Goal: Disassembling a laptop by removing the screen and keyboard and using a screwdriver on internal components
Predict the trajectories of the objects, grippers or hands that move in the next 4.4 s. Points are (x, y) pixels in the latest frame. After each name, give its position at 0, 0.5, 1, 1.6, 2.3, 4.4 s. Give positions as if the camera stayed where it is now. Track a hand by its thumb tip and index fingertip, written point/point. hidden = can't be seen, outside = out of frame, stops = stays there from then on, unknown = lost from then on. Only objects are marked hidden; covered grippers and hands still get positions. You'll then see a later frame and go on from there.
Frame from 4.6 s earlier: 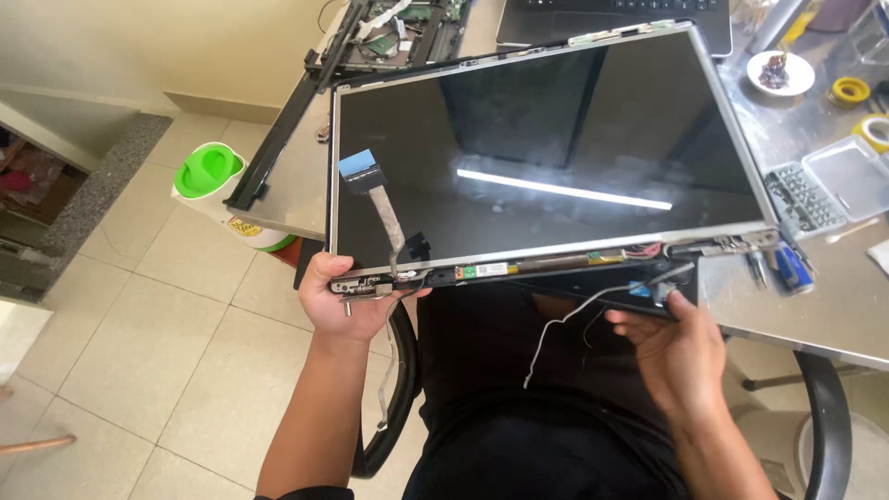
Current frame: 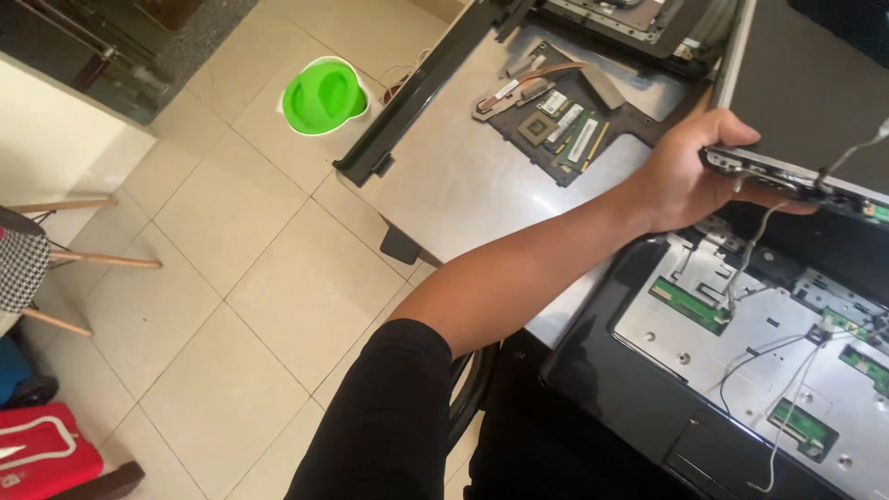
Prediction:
laptop screen panel: (820, 90) (843, 110) (766, 92) (776, 90) outside outside
left hand: (754, 131)/(759, 151) (747, 144)/(792, 150) (748, 149)/(791, 156) (754, 143)/(799, 135) (747, 151)/(786, 159) (732, 169)/(792, 177)

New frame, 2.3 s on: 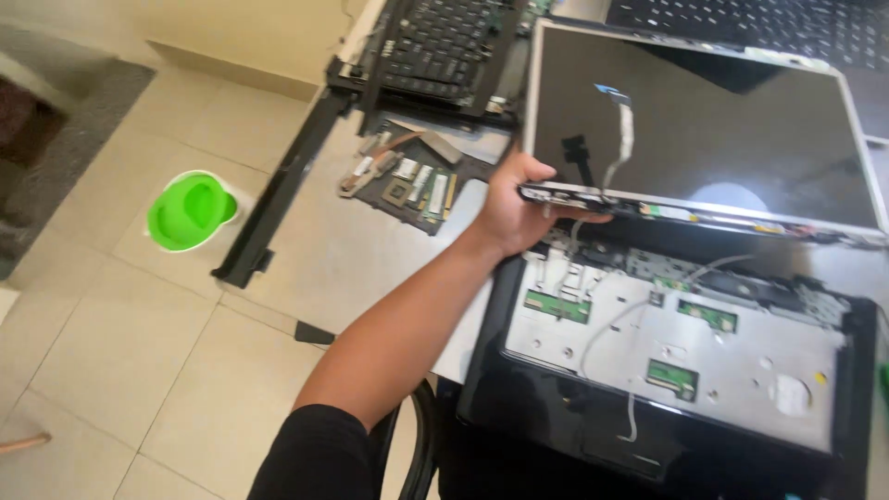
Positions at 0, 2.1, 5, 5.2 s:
laptop screen panel: (694, 128) (725, 187) (620, 190) (619, 190)
left hand: (549, 170)/(574, 170) (541, 187)/(580, 183) (535, 156)/(549, 141) (541, 156)/(551, 161)

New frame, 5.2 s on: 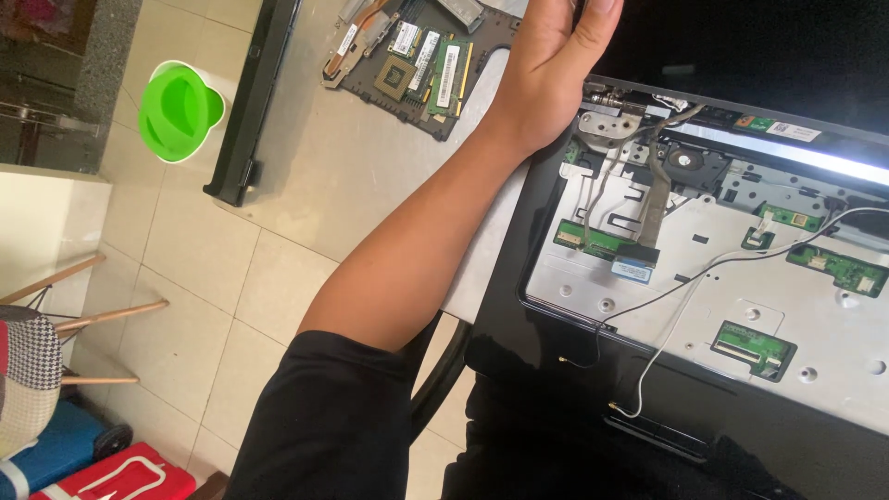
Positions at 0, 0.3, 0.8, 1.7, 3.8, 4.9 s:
laptop screen panel: (750, 56) (753, 56) (879, 88) (876, 39) (864, 90) (844, 74)
left hand: outside/(627, 3) outside outside outside (636, 109)/(625, 37) (588, 86)/(577, 76)

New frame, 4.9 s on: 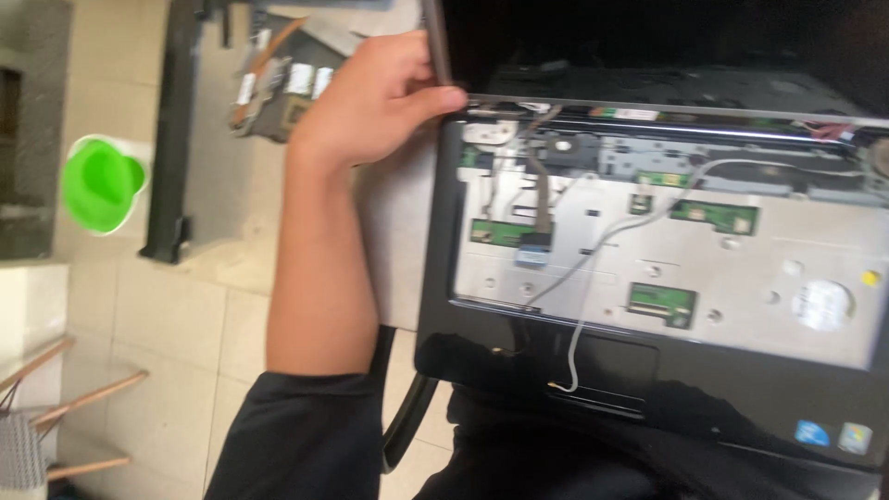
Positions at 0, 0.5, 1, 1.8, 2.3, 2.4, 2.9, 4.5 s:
laptop screen panel: (667, 53) (634, 47) (700, 50) (708, 35) (692, 29) (690, 31) (681, 21) (722, 27)
left hand: (463, 98)/(451, 90) (467, 105)/(469, 77) (465, 111)/(441, 95) (467, 114)/(468, 86) (465, 46)/outside (461, 55)/outside (449, 48)/(457, 4) (468, 36)/(467, 19)

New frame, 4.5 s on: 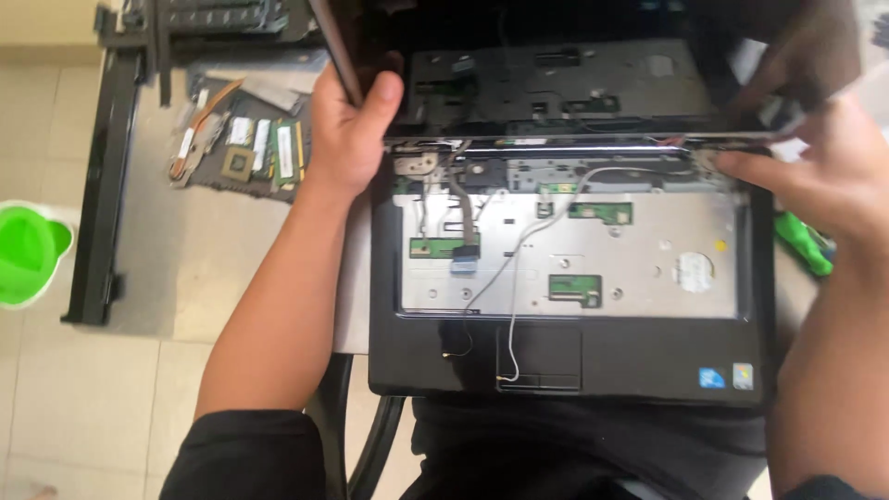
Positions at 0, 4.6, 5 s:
laptop screen panel: (583, 67) (533, 44) (541, 26)
left hand: (390, 78)/(388, 68) (327, 94)/(317, 96) (360, 71)/(336, 108)
right hand: (715, 155)/(734, 112) outside outside

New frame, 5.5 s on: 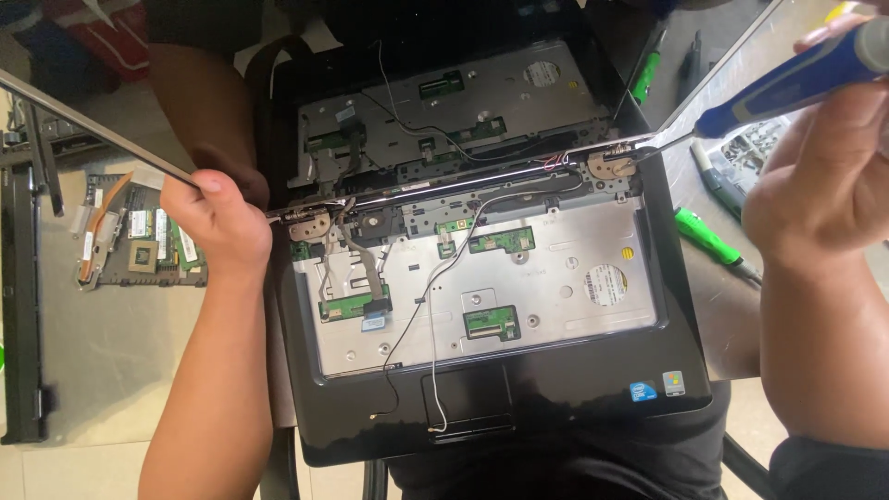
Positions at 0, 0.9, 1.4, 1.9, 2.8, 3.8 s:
blue-handled screwdriver: (771, 94) (788, 120) (792, 87) (793, 114) (777, 83) (732, 69)
right hand: (872, 95)/(828, 51) (843, 126)/(846, 65) outside/(860, 28) (879, 115)/(864, 57) outside/(853, 16) (770, 57)/(829, 9)

